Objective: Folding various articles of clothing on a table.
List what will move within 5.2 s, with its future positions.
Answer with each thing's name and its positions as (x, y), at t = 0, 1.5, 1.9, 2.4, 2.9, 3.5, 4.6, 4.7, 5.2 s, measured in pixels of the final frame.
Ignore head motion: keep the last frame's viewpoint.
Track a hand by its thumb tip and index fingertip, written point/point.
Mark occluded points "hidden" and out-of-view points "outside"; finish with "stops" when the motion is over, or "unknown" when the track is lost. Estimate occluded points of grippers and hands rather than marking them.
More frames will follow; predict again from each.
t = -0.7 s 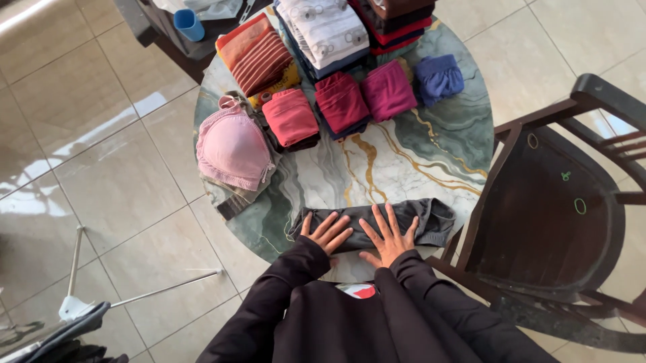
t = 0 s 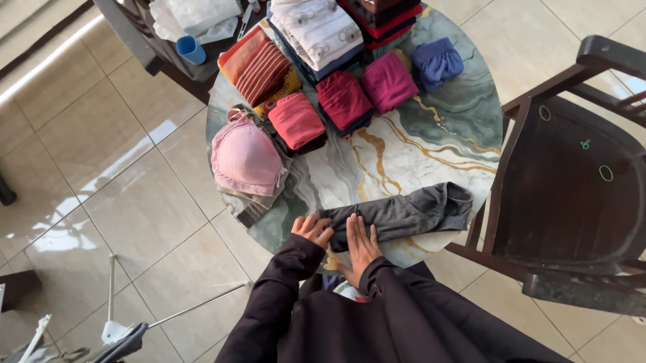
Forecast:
dark gray underwear: (394, 216) (417, 208) (421, 206) (405, 211) (407, 203) (402, 191) (413, 47) (409, 41) (410, 9)
left hand: (326, 239)/(331, 228) (367, 228)/(347, 209) (376, 220)/(364, 212) (393, 220)/(370, 206) (382, 207)/(377, 191) (389, 190)/(369, 174) (393, 87)/(372, 75) (390, 85)/(372, 66) (392, 75)/(393, 41)
right hand: (336, 263)/(350, 218) (362, 245)/(391, 209) (394, 227)/(408, 217) (404, 216)/(399, 218) (424, 209)/(414, 201) (406, 219)/(410, 178) (414, 62)/(427, 40) (408, 56)/(421, 34) (407, 42)/(415, 10)

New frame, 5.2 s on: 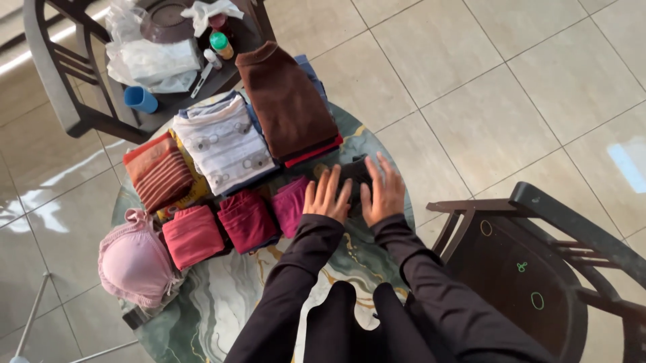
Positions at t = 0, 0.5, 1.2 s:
left hand: (345, 205)/(346, 179) (345, 206)/(346, 178) (308, 262)/(276, 239)
right hand: (360, 184)/(369, 158) (347, 200)/(348, 170) (320, 249)/(326, 219)

